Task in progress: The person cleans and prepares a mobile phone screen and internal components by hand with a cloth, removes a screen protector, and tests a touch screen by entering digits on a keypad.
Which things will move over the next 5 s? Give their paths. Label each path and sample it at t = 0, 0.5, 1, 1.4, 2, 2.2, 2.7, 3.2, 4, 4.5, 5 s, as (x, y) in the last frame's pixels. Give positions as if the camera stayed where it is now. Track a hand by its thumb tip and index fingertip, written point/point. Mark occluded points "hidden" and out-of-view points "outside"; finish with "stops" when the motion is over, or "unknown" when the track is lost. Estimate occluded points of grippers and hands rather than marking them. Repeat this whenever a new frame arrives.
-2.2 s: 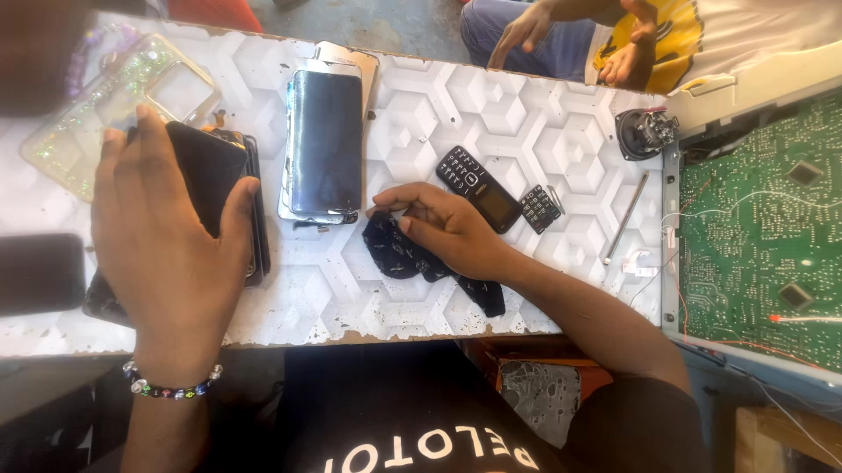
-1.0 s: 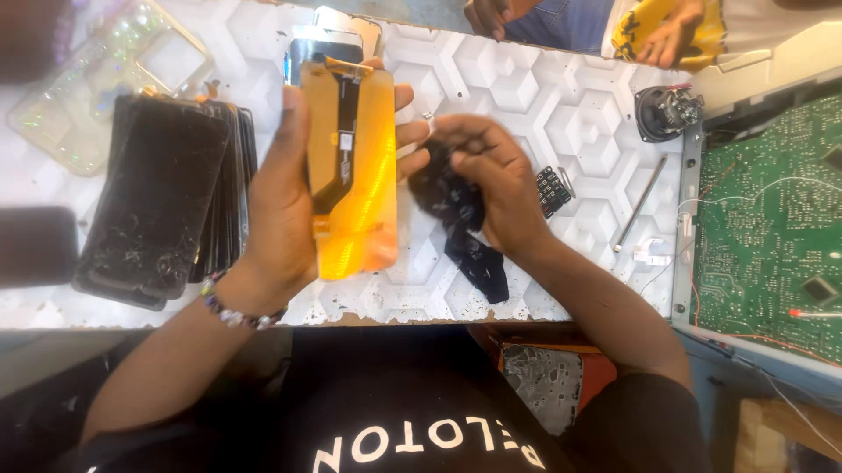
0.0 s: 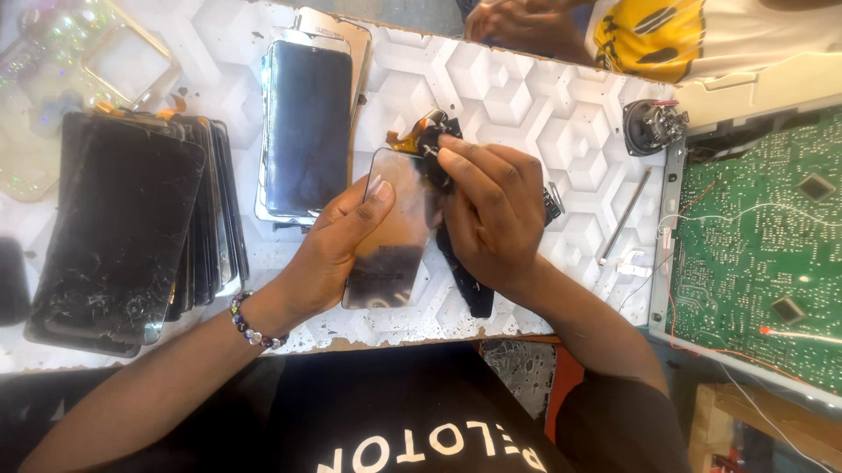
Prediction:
phone screen panel with flex cable: (393, 230) (380, 232) (389, 237) (398, 243) (386, 244) (402, 242) (401, 244) (392, 253) (401, 259) stops
black patterned cloth: (447, 184) (462, 227) (470, 278) (465, 260) (468, 284) (463, 268) (464, 257) (464, 259) (446, 241) (438, 236) (455, 272)
left hand: (380, 187)/(424, 191) (360, 183)/(415, 164) (376, 193)/(420, 173) (397, 217)/(404, 160) (378, 196)/(395, 144) (405, 220)/(414, 156) (409, 227)/(409, 160) (407, 219)/(416, 201) (399, 237)/(418, 201) (395, 243)/(416, 206) (393, 241)/(415, 199)
right hand: (458, 173)/(448, 155) (500, 189)/(484, 155) (454, 208)/(436, 192) (460, 172)/(440, 154) (450, 210)/(426, 202) (447, 197)/(432, 175) (456, 180)/(425, 162) (452, 192)/(419, 180) (401, 219)/(389, 195) (407, 205)/(405, 193) (424, 200)/(419, 185)

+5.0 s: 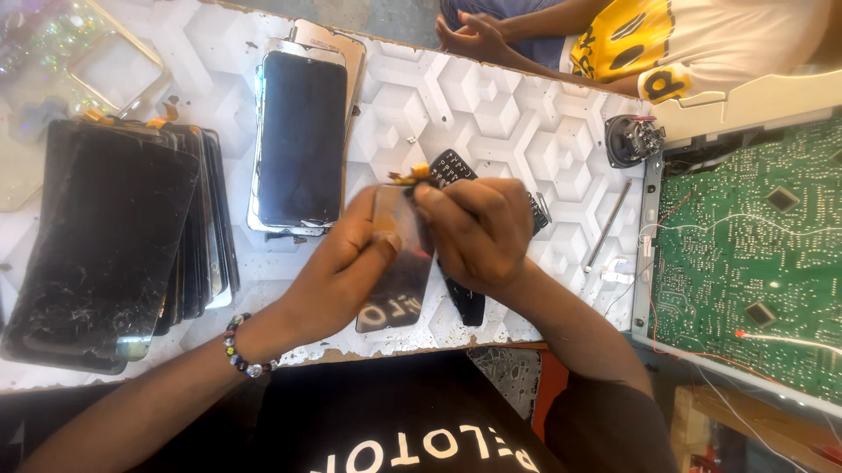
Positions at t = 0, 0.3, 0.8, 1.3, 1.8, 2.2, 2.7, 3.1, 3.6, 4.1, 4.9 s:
phone screen panel with flex cable: (397, 258) (395, 245) (400, 236) (388, 218) (387, 211) (393, 236) (351, 186) (353, 186) (390, 114) (363, 116) (354, 164)
black patterned cloth: (454, 276) (435, 231) (438, 229) (380, 237) (385, 217) (426, 222) (379, 230) (374, 245) (445, 262) (432, 239) (413, 233)
left hand: (392, 244)/(415, 202) (378, 210)/(406, 186) (371, 197)/(419, 178) (356, 173)/(397, 162) (358, 185)/(402, 166) (379, 194)/(426, 174) (284, 138)/(352, 113) (285, 129)/(346, 103) (294, 144)/(263, 49) (362, 180)/(339, 86) (307, 107)/(401, 109)
right hand: (424, 204)/(421, 189) (421, 205)/(419, 191) (402, 209)/(396, 190) (380, 273)/(357, 257) (377, 248)/(364, 243) (383, 236)/(378, 232) (357, 275)/(339, 270) (354, 291)/(347, 284) (445, 214)/(477, 179) (426, 189)/(434, 155) (424, 213)/(432, 192)

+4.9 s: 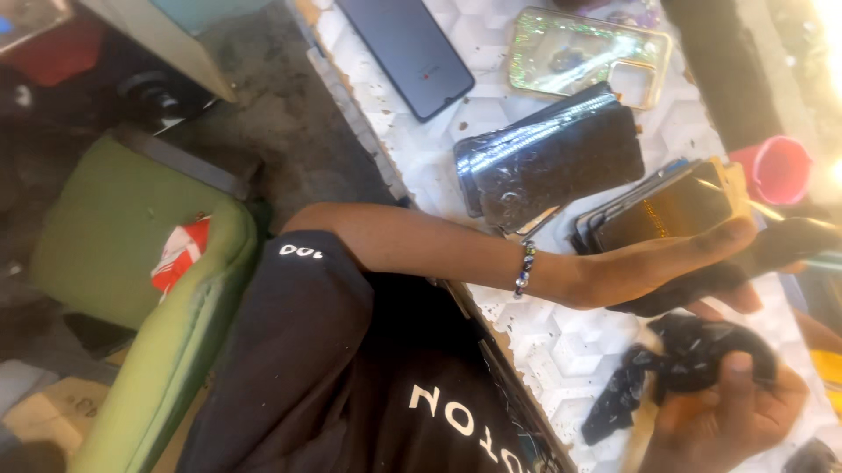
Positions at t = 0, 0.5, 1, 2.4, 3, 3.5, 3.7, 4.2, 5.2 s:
phone screen panel with flex cable: (691, 279) (655, 272) (635, 253) (617, 250) (596, 241) (639, 245) (630, 242) (684, 242) (684, 242)
black patterned cloth: (684, 357) (641, 308) (619, 284) (637, 290) (629, 271) (649, 284) (640, 287) (698, 316) (698, 316)
dark smartphone: (408, 50) (408, 50) (408, 50) (408, 50) (353, 90) (329, 124) (308, 98) (648, 339) (704, 301)
left hand: (732, 231)/(764, 278) (666, 232)/(717, 261) (637, 214)/(679, 259) (559, 391)/(555, 346) (346, 141)/(373, 57) (340, 168)/(317, 95) (332, 149)/(281, 89) (633, 399)/(704, 281) (734, 353)/(716, 263)
right hand: (728, 359)/(731, 347) (595, 316)/(619, 294) (589, 298)/(595, 279) (653, 313)/(658, 305) (645, 313)/(646, 279) (690, 323)/(714, 291) (660, 321)/(686, 287) (633, 422)/(658, 348) (692, 371)/(693, 314)

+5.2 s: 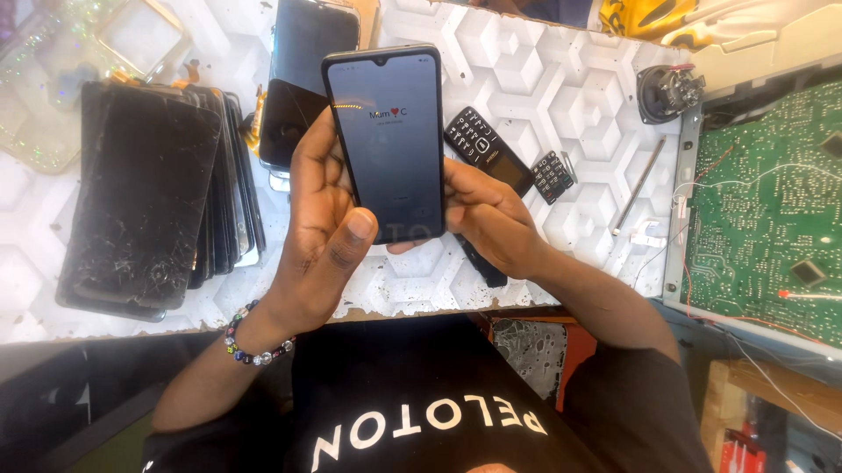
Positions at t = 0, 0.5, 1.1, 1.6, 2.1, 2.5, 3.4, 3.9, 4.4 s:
dark smartphone: (388, 147) (407, 226) hidden hidden hidden hidden hidden hidden hidden
left hand: (364, 222)/(338, 112) (277, 174)/(371, 142) (537, 156)/(555, 164) (518, 218)/(518, 214) (516, 223)/(513, 221) (511, 243)/(495, 242) (494, 289)/(478, 278) (487, 363)/(500, 348) (506, 308)/(487, 296)
right hand: (438, 218)/(398, 164) (467, 212)/(424, 204) outside/(443, 458) (370, 458)/outside (378, 467)/outside (496, 113)/(478, 107) outside/(376, 458) (424, 460)/(382, 427) outside

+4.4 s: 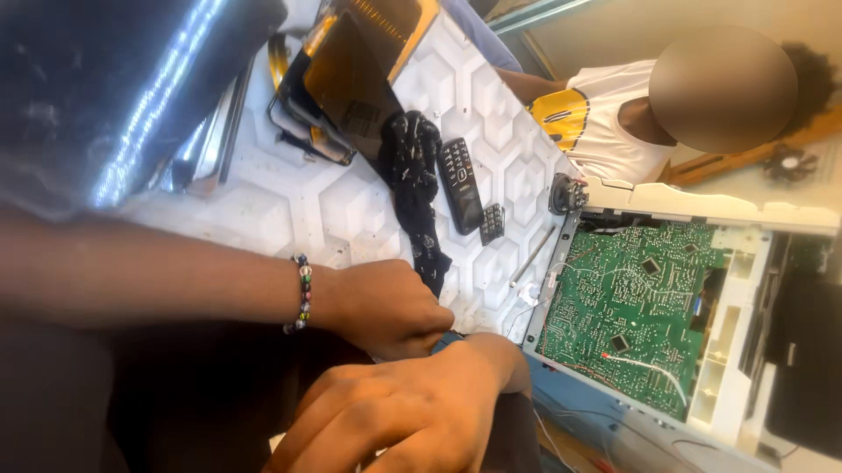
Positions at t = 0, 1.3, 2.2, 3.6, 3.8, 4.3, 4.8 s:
phone screen panel with flex cable: (358, 95) (352, 117) (415, 140) (408, 183) (404, 192) (407, 193) (381, 148)
black patterned cloth: (416, 184) (405, 186) (401, 233) (408, 208) (410, 203) (430, 188) (381, 153)
left hand: (430, 343)/(412, 329) (422, 332)/(404, 326) outside/(475, 12) (419, 78)/(473, 129) (417, 83)/(467, 132) (425, 79)/(479, 125) (336, 29)/(444, 77)
right hand: outside (346, 188)/(385, 82) (412, 169)/(469, 112) (433, 148)/(447, 127) (438, 146)/(454, 126) (445, 145)/(452, 124) (374, 189)/(375, 160)

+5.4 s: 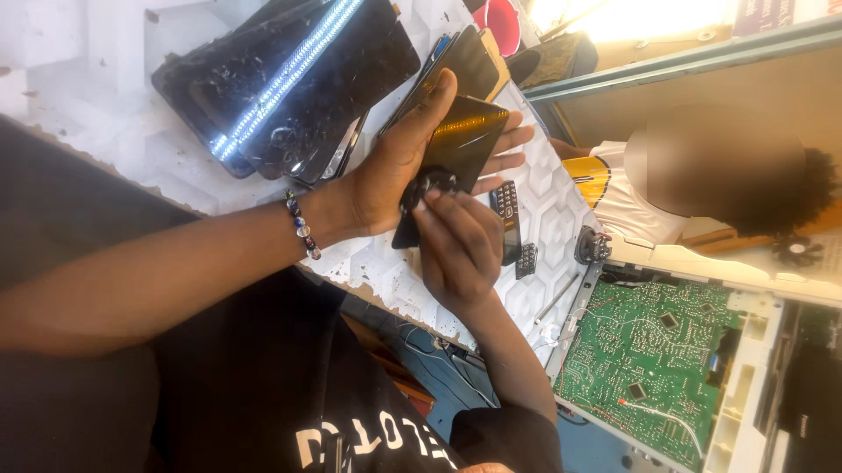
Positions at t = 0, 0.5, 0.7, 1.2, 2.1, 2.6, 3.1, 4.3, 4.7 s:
phone screen panel with flex cable: (450, 168) (447, 191) (449, 184) (431, 155) (421, 168) (447, 141) (447, 145) (431, 189) (442, 176)
black patterned cloth: (434, 191) (478, 171) (472, 199) (421, 208) (420, 205) (420, 248) (432, 263) (432, 232) (430, 241)
left hand: (439, 75)/(507, 101) (467, 105)/(520, 136) (459, 97)/(511, 116) (411, 58)/(493, 91) (416, 69)/(495, 90) (383, 37)/(479, 65) (381, 39)/(490, 72) (459, 97)/(505, 135) (451, 83)/(502, 138)
right hand: (427, 217)/(426, 198) (462, 186)/(460, 162) (491, 149)/(499, 112) (406, 227)/(401, 205) (441, 173)/(430, 148) (447, 226)/(474, 209) (459, 227)/(464, 200) (463, 181)/(468, 169) (438, 193)/(443, 166)

